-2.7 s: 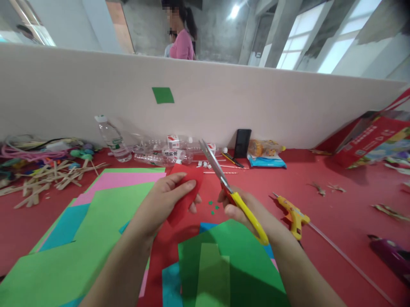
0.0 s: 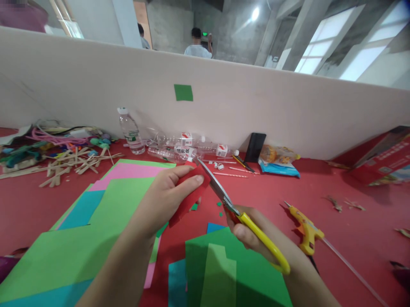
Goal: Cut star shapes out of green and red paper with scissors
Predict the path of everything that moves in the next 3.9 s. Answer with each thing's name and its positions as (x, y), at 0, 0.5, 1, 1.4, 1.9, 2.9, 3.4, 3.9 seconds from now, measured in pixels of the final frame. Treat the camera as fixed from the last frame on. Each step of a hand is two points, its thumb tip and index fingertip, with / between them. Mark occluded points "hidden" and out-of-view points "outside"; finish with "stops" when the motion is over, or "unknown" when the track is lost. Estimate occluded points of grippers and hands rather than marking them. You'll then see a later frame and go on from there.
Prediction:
yellow-handled scissors: (235, 212) (240, 213) (238, 212) (240, 216) (238, 218) (246, 214) (235, 212) (234, 212)
small red paper piece: (190, 197) (196, 197) (208, 200) (190, 206) (185, 208) (214, 204) (214, 196) (213, 196)
left hand: (206, 173)/(205, 183) (202, 175)/(201, 185) (206, 175)/(201, 189) (202, 179)/(189, 194) (201, 181)/(189, 196) (211, 172)/(205, 188) (207, 170)/(200, 187) (208, 169)/(200, 185)
right hand: (232, 228)/(241, 232) (241, 232)/(248, 235) (242, 231)/(237, 239) (245, 236)/(247, 239) (239, 237)/(242, 237) (259, 240)/(246, 240) (227, 220)/(229, 234) (222, 215)/(229, 235)

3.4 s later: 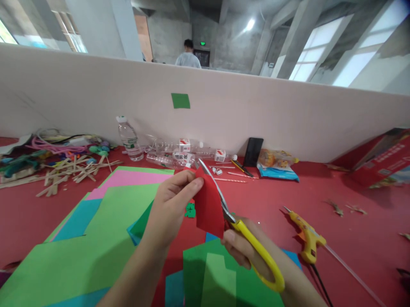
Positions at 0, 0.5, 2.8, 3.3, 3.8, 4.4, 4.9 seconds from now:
yellow-handled scissors: (232, 221) (230, 220) (227, 212) (225, 213) (224, 212) (229, 214) (227, 211)
small red paper piece: (209, 205) (208, 205) (176, 173) (185, 176) (184, 176) (177, 182) (175, 184)
left hand: (202, 178)/(195, 196) (203, 178)/(195, 194) (188, 171)/(180, 170) (196, 179)/(198, 175) (195, 175)/(197, 176) (205, 174)/(209, 185) (204, 170)/(205, 181)
right hand: (223, 230)/(226, 243) (218, 225)/(227, 245) (211, 214)/(225, 234) (206, 216)/(220, 227) (205, 215)/(221, 227) (213, 220)/(226, 232) (218, 217)/(224, 237)

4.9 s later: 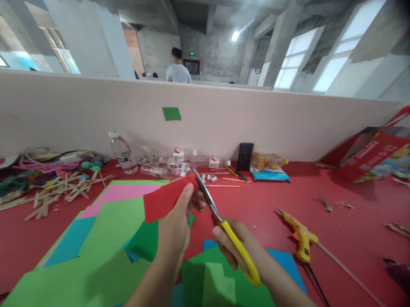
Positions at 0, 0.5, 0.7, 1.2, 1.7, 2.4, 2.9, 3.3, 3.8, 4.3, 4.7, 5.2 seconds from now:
yellow-handled scissors: (220, 220) (224, 226) (225, 228) (226, 232) (227, 233) (228, 232) stops
small red paper piece: (168, 198) (161, 194) (161, 191) (157, 188) (158, 186) (158, 182) (159, 182) (159, 182) (156, 185) (167, 204) stops
left hand: (196, 183)/(198, 192) (190, 187)/(190, 206) (190, 189)/(189, 208) (191, 193)/(187, 210) (190, 193)/(189, 209) (190, 194)/(189, 209) (189, 193)/(188, 212) (188, 193)/(187, 211) (182, 191)/(184, 204) (190, 190)/(197, 207) (191, 189)/(195, 209) (189, 189)/(193, 212)
right hand: (211, 227)/(220, 245) (220, 239)/(225, 251) (222, 243)/(227, 253) (224, 249)/(224, 257) (225, 248)/(228, 257) (221, 245)/(231, 251) (220, 243)/(232, 250) (221, 243)/(232, 250) (225, 246)/(232, 253) (224, 239)/(228, 264) (220, 238)/(224, 256) (220, 236)/(230, 254)

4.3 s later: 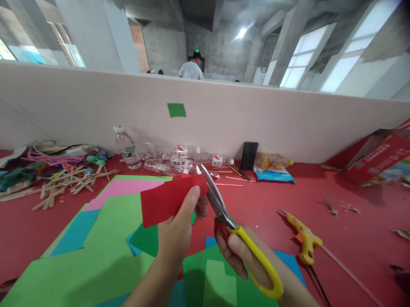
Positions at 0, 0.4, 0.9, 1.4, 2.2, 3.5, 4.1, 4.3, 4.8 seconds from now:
yellow-handled scissors: (231, 225) (230, 226) (231, 227) (231, 225) (225, 230) (228, 228) (228, 227) (229, 229) (228, 230)
small red paper piece: (172, 199) (173, 200) (172, 201) (168, 184) (172, 157) (177, 159) (177, 159) (178, 158) (188, 154)
left hand: (195, 186)/(202, 203) (195, 185)/(199, 206) (194, 186)/(198, 208) (191, 183)/(196, 197) (186, 179)/(190, 184) (190, 181)/(194, 187) stops
right hand: (229, 237)/(231, 262) (224, 235)/(227, 254) (224, 234)/(233, 252) (223, 232)/(233, 250) (218, 243)/(227, 254) (224, 238)/(229, 255) (224, 237)/(230, 255) (223, 236)/(231, 254) (220, 238)/(229, 254)

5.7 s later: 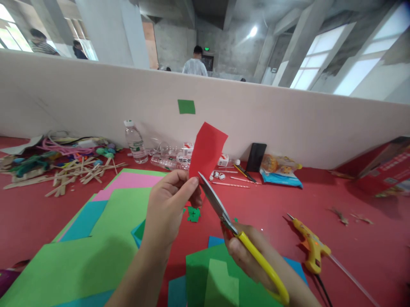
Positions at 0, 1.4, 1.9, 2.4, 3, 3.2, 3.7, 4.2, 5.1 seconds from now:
small red paper piece: (207, 152) (203, 152) (182, 156) (183, 157) (182, 158) (182, 158) (184, 154) (207, 146) (231, 172)
right hand: (227, 237)/(236, 253) (231, 242)/(239, 254) (239, 245)/(240, 259) (237, 243)/(240, 255) (227, 237)/(232, 255) (226, 236)/(232, 254) (225, 237)/(235, 251) (226, 240)/(232, 252) (232, 246)/(238, 254)

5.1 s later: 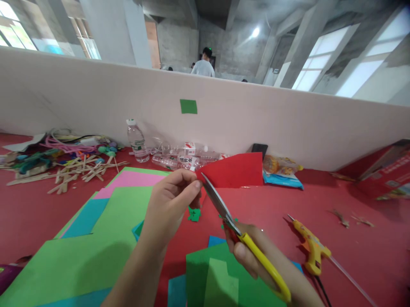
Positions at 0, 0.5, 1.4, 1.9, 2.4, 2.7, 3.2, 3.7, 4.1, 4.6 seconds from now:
small red paper piece: (233, 171) (233, 175) (233, 172) (233, 185) (230, 182) (230, 180) (219, 156) (214, 153) stops

